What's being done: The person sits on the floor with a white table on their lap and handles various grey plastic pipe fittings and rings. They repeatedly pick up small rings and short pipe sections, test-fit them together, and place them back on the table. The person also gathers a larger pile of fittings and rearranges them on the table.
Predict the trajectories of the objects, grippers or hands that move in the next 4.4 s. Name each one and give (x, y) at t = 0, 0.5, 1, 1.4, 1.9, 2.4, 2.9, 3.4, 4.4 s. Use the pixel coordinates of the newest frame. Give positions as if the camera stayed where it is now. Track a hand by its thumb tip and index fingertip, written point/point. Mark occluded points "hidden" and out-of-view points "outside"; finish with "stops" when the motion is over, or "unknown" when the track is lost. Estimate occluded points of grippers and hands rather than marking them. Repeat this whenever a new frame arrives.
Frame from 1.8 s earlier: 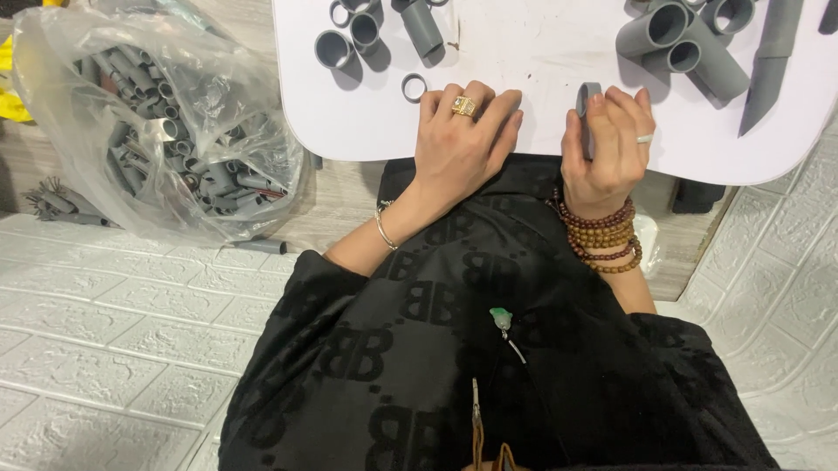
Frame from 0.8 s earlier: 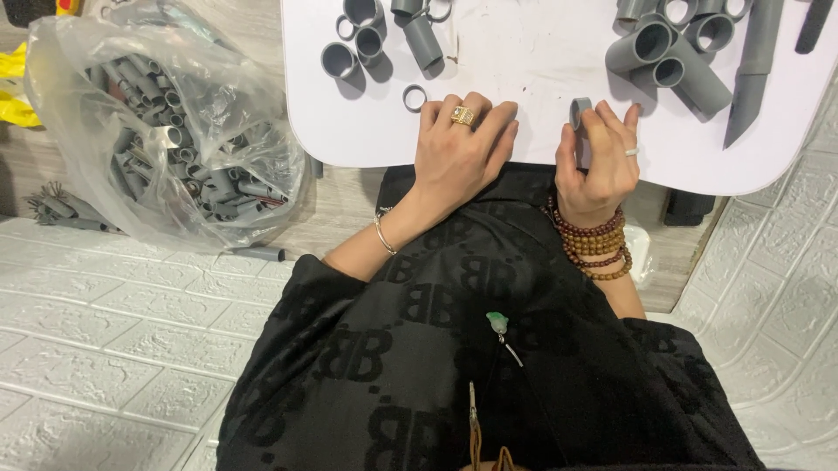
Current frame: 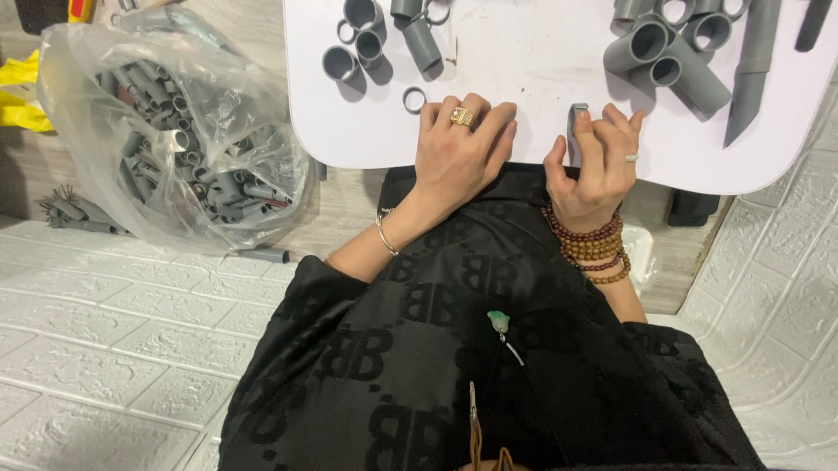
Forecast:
wide grey plastic ring: (577, 118) (580, 113) (503, 252) (503, 252) (483, 232) (470, 221) (469, 225) (537, 120) (544, 101)
right hand: (560, 130)/(577, 110) (557, 136)/(576, 110) (526, 195)/(529, 175) (523, 206)/(499, 201) (501, 230)/(484, 215) (489, 226)/(479, 218) (481, 234)/(478, 230) (538, 131)/(543, 132) (531, 114)/(537, 99)

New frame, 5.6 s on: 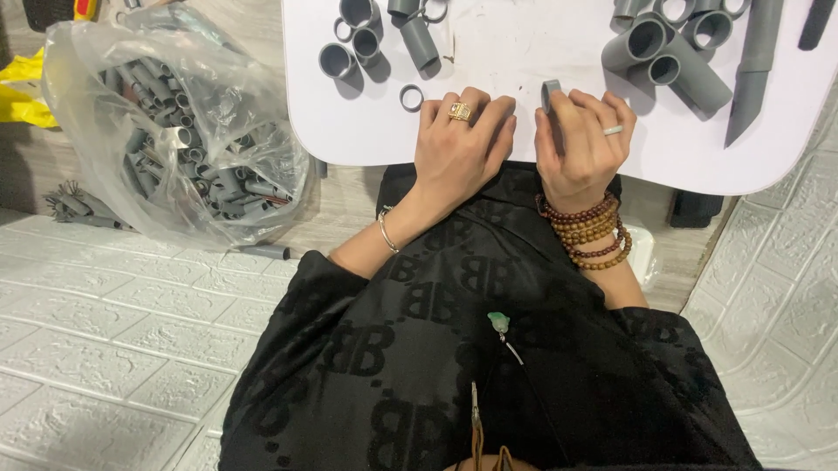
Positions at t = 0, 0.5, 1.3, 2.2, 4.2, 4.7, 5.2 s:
wide grey plastic ring: (550, 94) (548, 91) (393, 194) hidden hidden hidden hidden
left hand: (513, 114)/(512, 100) (513, 113)/(511, 101) (512, 136)/(510, 125) (502, 124)/(497, 112) outside outside outside
right hand: (537, 102)/(551, 90) (534, 100)/(543, 94) (527, 127)/(549, 101) (412, 243)/(390, 240) unknown

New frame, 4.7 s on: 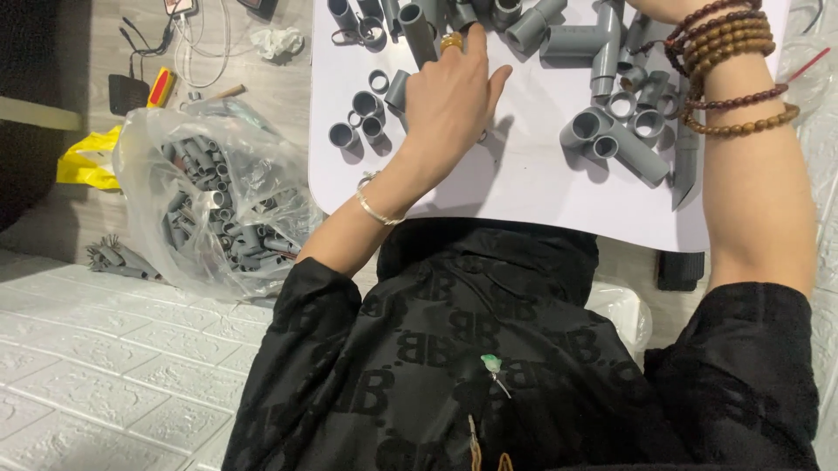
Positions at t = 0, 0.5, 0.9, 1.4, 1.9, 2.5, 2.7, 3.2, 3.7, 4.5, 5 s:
grey elbow pipe with stepped end: (592, 47) (592, 47) (592, 47) (599, 44) (604, 39) (579, 51) (573, 54) (546, 52) (572, 43) (560, 77) (560, 77)
tall grey pipe fitting: (418, 34) (420, 38) (433, 38) (427, 61) stops
left hand: (501, 63)/(468, 33) (439, 32)/outside (453, 35)/outside (442, 5)/outside outside/(410, 7) outside/(416, 2) outside outside outside (420, 20)/outside (464, 81)/(468, 36)

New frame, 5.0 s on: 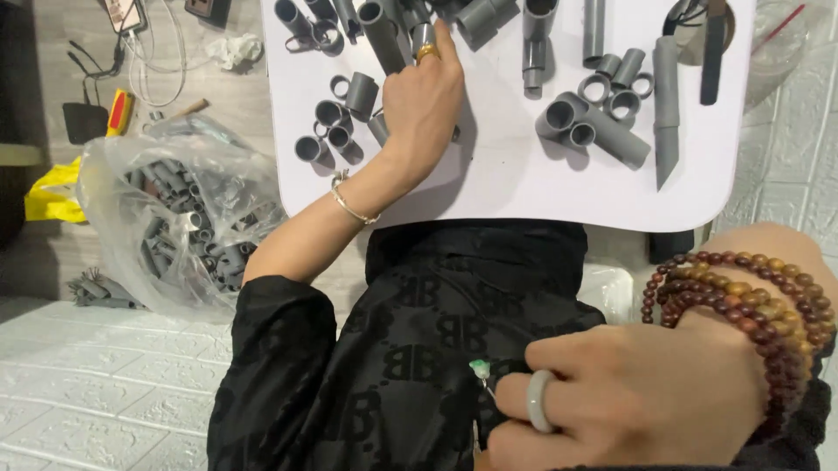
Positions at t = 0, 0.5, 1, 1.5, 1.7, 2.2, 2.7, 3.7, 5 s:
short grey pipe coupling: (423, 35) hidden hidden hidden hidden (412, 46) (417, 39) (404, 24) hidden
short grey pipe with pointed tip: (484, 18) (457, 43) (432, 65) (457, 59) (464, 44) (444, 52) (454, 39) (431, 22) outside
grey nested pipe section: outside outside outside outside outside outside outside outside (516, 3)
left hand: (435, 62)/(435, 13) (427, 60)/(413, 52) (453, 104)/(439, 86) (440, 98)/(437, 51) (430, 71)/(435, 25) (427, 65)/(422, 21) (446, 71)/(449, 27) (442, 53)/(443, 29) (460, 29)/(462, 31)
right hand: (518, 425)/(557, 430) (552, 305)/(557, 298) (480, 54)/(473, 30) (484, 59)/(486, 39) (496, 28)/(478, 12) (468, 46)/(463, 24) unknown

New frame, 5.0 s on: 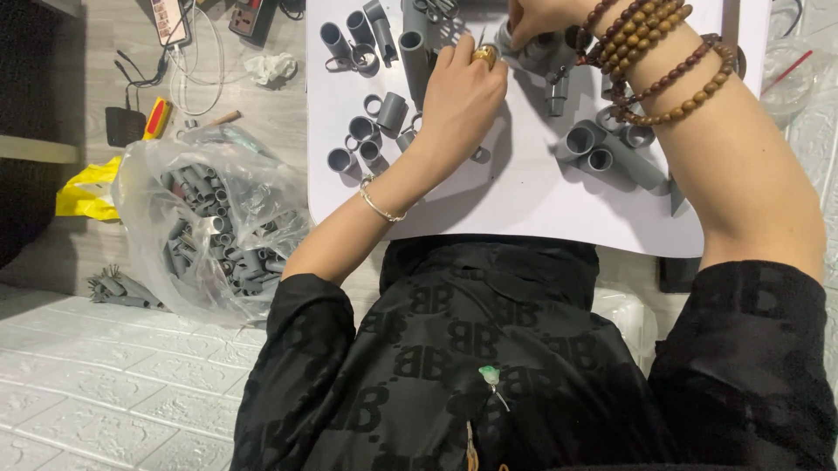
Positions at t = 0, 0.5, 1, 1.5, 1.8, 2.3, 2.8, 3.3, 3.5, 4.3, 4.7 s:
wide grey plastic ring: hidden hidden hidden hidden hidden hidden (562, 248) (550, 246) (546, 245) (592, 225) (548, 220)
short grey pipe with pointed tip: (486, 55) (488, 77) stops
short grey pipe section: (511, 39) (515, 67) stops
left hand: (488, 76)/(489, 78) (480, 108)/(482, 104) (479, 122)/(454, 106) (468, 117)/(446, 131) (470, 125)/(442, 96) (470, 128)/(438, 100) (534, 270)/(539, 247) (534, 258)/(528, 258) (530, 273)/(527, 290) (472, 203)/(475, 193) (455, 97)/(396, 35)
right hand: (520, 48)/(516, 32) (534, 70)/(535, 38) (556, 64)/(559, 33) (652, 78)/(687, 67) (612, 85)/(632, 72) (511, 258)/(507, 249) (532, 249)/(532, 214) (549, 209)/(532, 206) (554, 219)/(522, 209) (600, 194)/(574, 194) (523, 213)/(512, 207)

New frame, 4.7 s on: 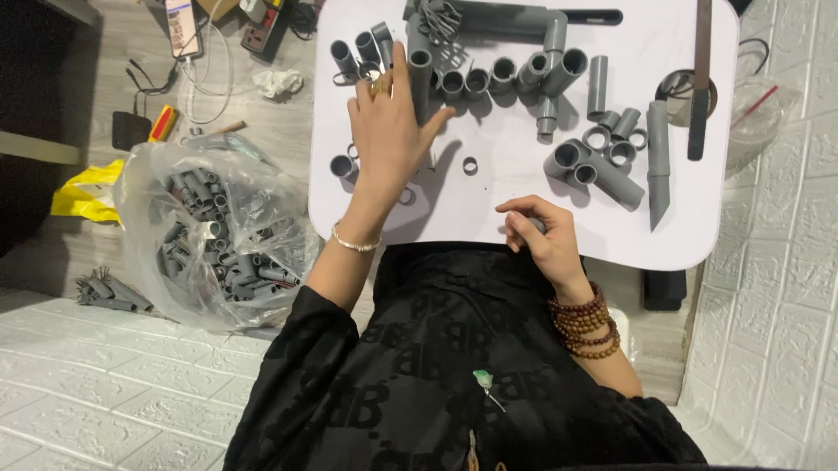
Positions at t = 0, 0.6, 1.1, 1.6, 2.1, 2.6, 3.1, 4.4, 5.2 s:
grey elbow pipe with stepped end: (555, 81) (555, 81) (559, 82) (566, 75) (571, 70) (580, 59) hidden (584, 53) (584, 53)
tall grey pipe fitting: (420, 82) (416, 79) (423, 76) stops
grey nested pipe section: (532, 71) (532, 71) (532, 71) (532, 71) (532, 71) (532, 71) (534, 71) (546, 48) (546, 48)
left hand: (450, 107)/(395, 45) (433, 88)/(405, 39) (444, 90)/(414, 37) (460, 112)/(416, 26) (459, 94)/(415, 19) (461, 85)/(418, 17) (457, 88)/(413, 21) stops
right hand: (512, 219)/(501, 213) (525, 190)/(523, 183) (549, 130)/(583, 117) (559, 122)/(582, 106) (561, 118)/(585, 105) (550, 90)/(553, 73) (554, 57)/(562, 61) (524, 73)/(530, 74) (501, 82)/(507, 80)

